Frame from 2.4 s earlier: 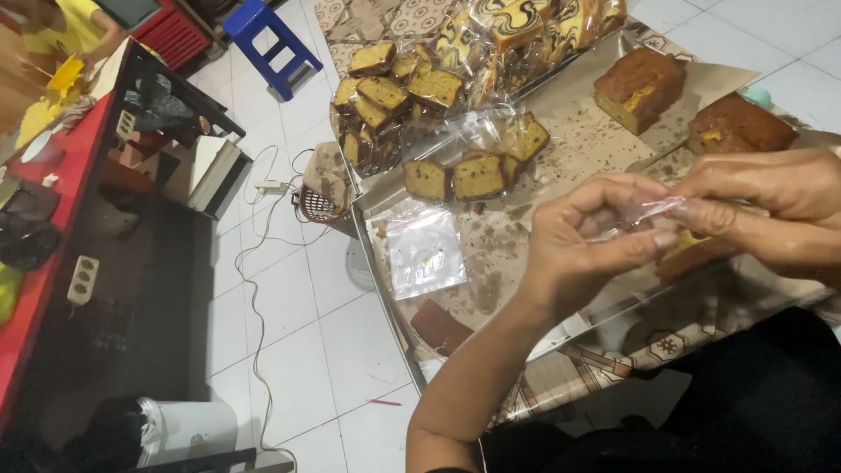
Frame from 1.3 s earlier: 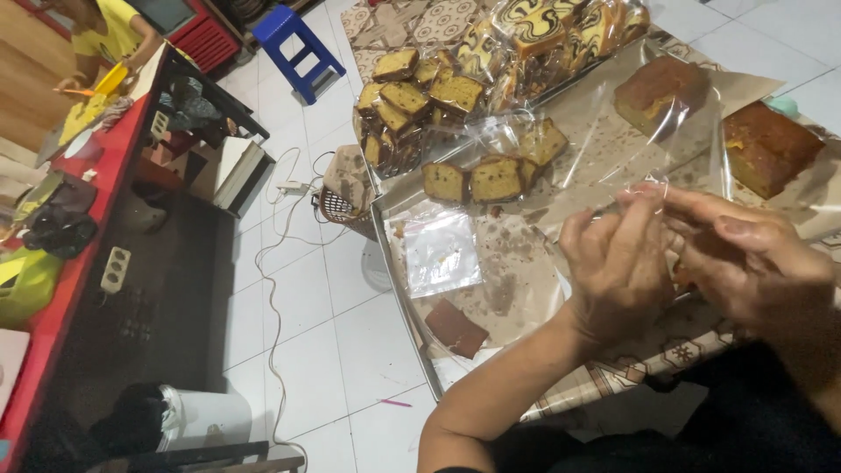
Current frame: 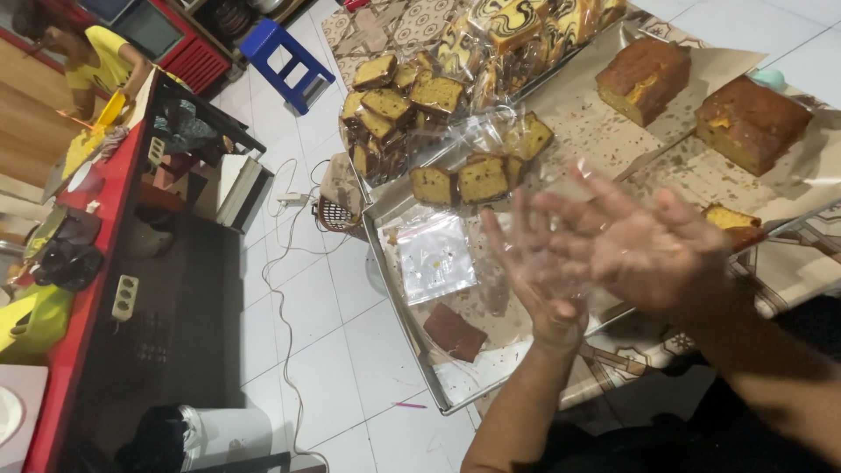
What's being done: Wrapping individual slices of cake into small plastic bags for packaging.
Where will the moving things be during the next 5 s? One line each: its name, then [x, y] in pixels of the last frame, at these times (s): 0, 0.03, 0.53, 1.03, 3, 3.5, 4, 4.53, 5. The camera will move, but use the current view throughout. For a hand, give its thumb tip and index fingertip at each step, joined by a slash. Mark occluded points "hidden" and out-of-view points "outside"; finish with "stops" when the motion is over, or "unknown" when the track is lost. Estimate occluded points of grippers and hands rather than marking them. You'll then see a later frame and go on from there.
clear plastic bag: [559, 243] [558, 247] [552, 249] [550, 252] [531, 272] [538, 272] [551, 272] stops
left hand: [481, 281]/[487, 209] [512, 292]/[484, 205] [589, 273]/[492, 206] [497, 248]/[511, 216] [478, 255]/[493, 225] [497, 256]/[509, 231] [493, 255]/[510, 226] [495, 248]/[513, 223] [496, 247]/[514, 220]
right hand: [661, 194]/[571, 168] [649, 198]/[561, 176] [601, 247]/[536, 205] [609, 221]/[554, 201] unknown

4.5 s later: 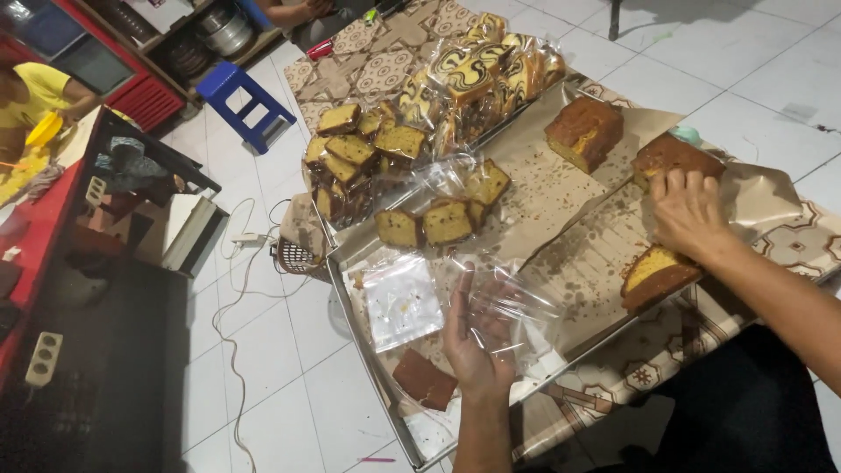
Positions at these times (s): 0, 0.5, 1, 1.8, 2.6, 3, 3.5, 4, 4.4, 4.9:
clear plastic bag: [510, 315] [510, 309] [501, 305] [486, 254] [490, 261] [524, 268] [533, 294] [524, 296] stops
chocolate chip cake slice: [654, 181] [657, 182] [654, 183] [653, 222] [606, 257] [617, 259] [596, 269] [595, 279] [592, 288] [586, 296]
left hand: [455, 293]/[471, 268] [456, 292]/[472, 264] [448, 283]/[459, 256] [429, 284]/[428, 236] [461, 311]/[439, 258] [453, 313]/[479, 210] [535, 238]/[539, 244] [538, 236]/[535, 240] [534, 240]/[533, 238] [550, 248]/[556, 240]
right hand: [665, 215]/[666, 187] [643, 197]/[658, 185] [653, 208]/[622, 174] [647, 233]/[698, 164] [605, 282]/[617, 248] [579, 307]/[618, 255] [609, 263]/[610, 223] [607, 271]/[599, 222] [603, 276]/[593, 229] [594, 288]/[577, 239]

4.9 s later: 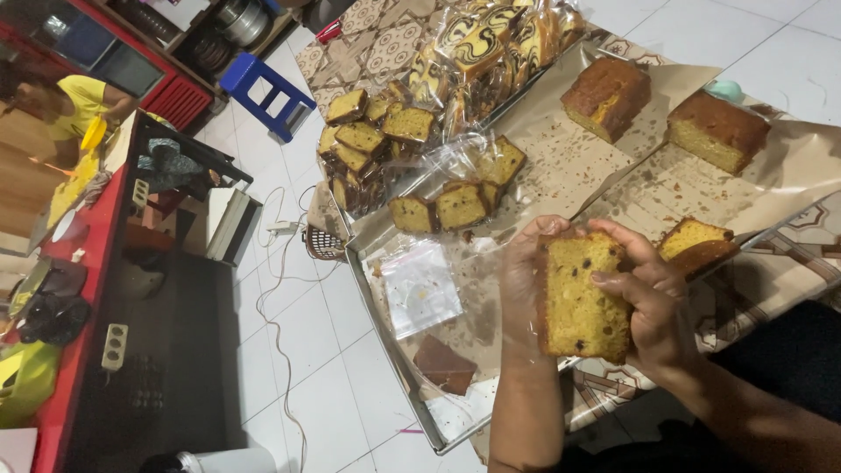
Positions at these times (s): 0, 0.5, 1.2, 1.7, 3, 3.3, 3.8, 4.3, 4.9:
clear plastic bag: [530, 292] [524, 286] [499, 296] [498, 301] [507, 300] [500, 286] [543, 314] [554, 319] [589, 318]
chocolate chip cake slice: [583, 296] [580, 292] [558, 282] [557, 300] [562, 302] [576, 283] [611, 304] [625, 301] [660, 281]
left hand: [558, 236]/[564, 227] [542, 235]/[561, 228] [503, 272]/[528, 246] [512, 242]/[521, 241] [522, 238]/[527, 224] [453, 235]/[518, 262] [547, 303]/[536, 311] [575, 314]/[568, 273] [604, 298]/[593, 262]
right hand: [605, 278]/[589, 223] [601, 271]/[591, 217] [575, 256]/[567, 205] [576, 283]/[570, 229] [571, 278]/[566, 224] [586, 261]/[572, 216] [603, 291]/[577, 236] [602, 284]/[567, 242] [727, 256]/[662, 216]

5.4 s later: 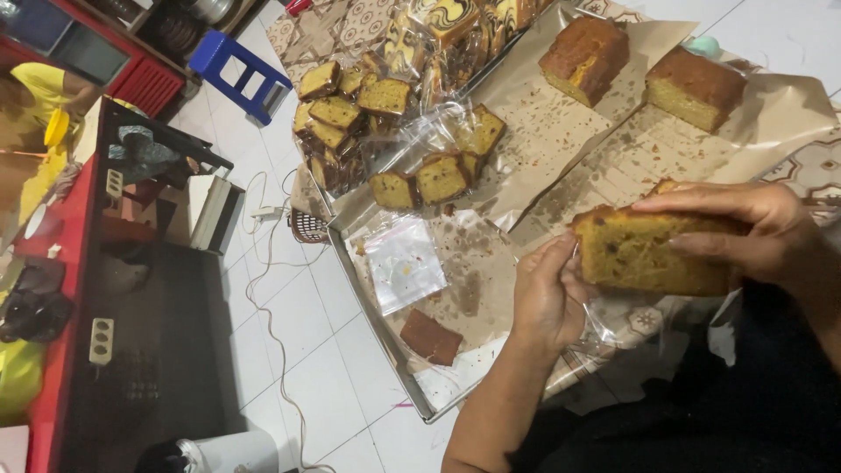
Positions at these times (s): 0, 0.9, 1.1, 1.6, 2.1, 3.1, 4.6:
clear plastic bag: [591, 300] [584, 310] [585, 309] [592, 302] [564, 277] [555, 270] [553, 275]
chocolate chip cake slice: [653, 252] [651, 290] [653, 295] [641, 300] [571, 267] [565, 269] [563, 278]
left hand: [573, 238]/[586, 248] [588, 256]/[593, 269] [585, 258]/[586, 271] [579, 253]/[596, 257] [527, 238]/[529, 241] [517, 232]/[527, 236] [533, 250]/[538, 248]
right hand: [681, 245]/[644, 210] [689, 298]/[602, 255] [688, 300]/[601, 265] [669, 306]/[588, 279] [620, 261]/[579, 228] [560, 253]/[564, 256] [548, 254]/[540, 261]

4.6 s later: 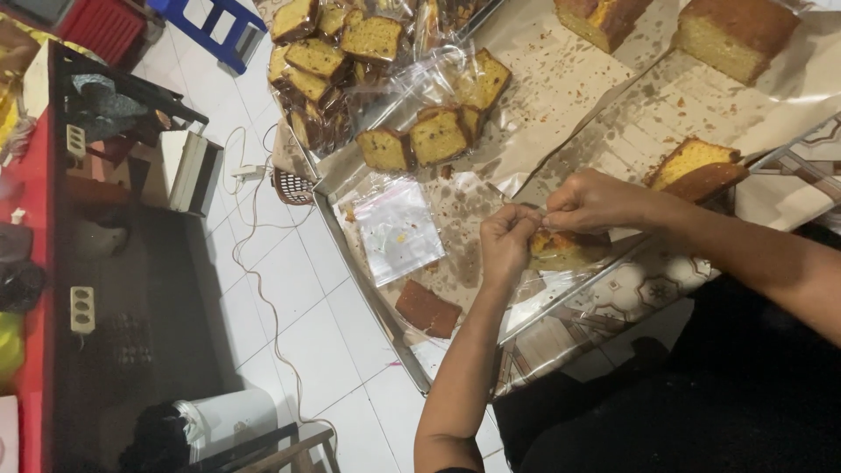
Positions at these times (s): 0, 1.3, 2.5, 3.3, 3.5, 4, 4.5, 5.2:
clear plastic bag: [559, 243] [564, 244] [594, 239] [567, 238] [566, 236] [571, 219] [567, 209] [553, 216]
chocolate chip cake slice: [569, 247] [574, 250] [597, 246] [566, 235] [566, 234] [572, 220] [569, 216] [553, 230]
left hand: [538, 217]/[544, 215] [549, 220]/[554, 223] [609, 255]/[583, 240] [523, 200]/[526, 220] [527, 195]/[531, 206] [519, 198]/[529, 204] [502, 202]/[515, 204] [477, 212]/[495, 212]
right hand: [554, 220]/[544, 228] [586, 227]/[593, 230] [600, 232]/[605, 239] [606, 217]/[606, 226] [608, 219]/[603, 224] [621, 199]/[616, 212] [617, 177]/[628, 197] [608, 173]/[614, 195]

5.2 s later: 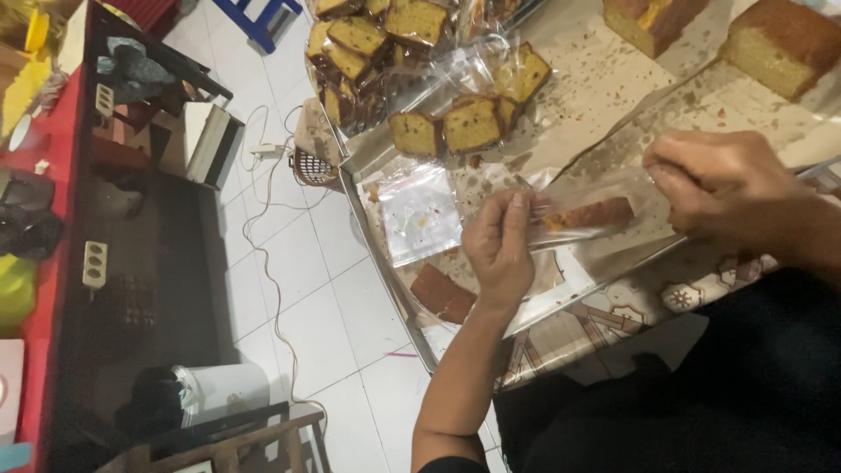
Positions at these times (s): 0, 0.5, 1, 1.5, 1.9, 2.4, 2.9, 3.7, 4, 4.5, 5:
clear plastic bag: [589, 204] [578, 184] [563, 200] [528, 55] [549, 58] stops
chocolate chip cake slice: [587, 218] [572, 208] [549, 221] [547, 54] [556, 59] stops
stack of empty plastic bags: [420, 213] [420, 213] [420, 213] [420, 213] [420, 213] [420, 213] [436, 208] [445, 220] [472, 214] [518, 241] [522, 235]
left hand: [517, 189]/[534, 192] [508, 155]/[522, 164] [512, 170]/[524, 176] [487, 45]/[488, 37] [471, 155]/[469, 163] [474, 218]/[457, 218] [423, 185]/[421, 181] [398, 193]/[399, 184] [404, 184]/[407, 191] [477, 247]/[460, 209] [483, 236]/[477, 232]
right hand: [652, 164]/[655, 188] [651, 148]/[641, 154] [627, 194]/[611, 174] [681, 210]/[674, 195] [713, 230]/[705, 218] [706, 256]/[696, 240] [716, 268]/[709, 251] [688, 281]/[680, 254] [682, 282]/[673, 258] [681, 293]/[674, 265] [659, 299]/[646, 274]

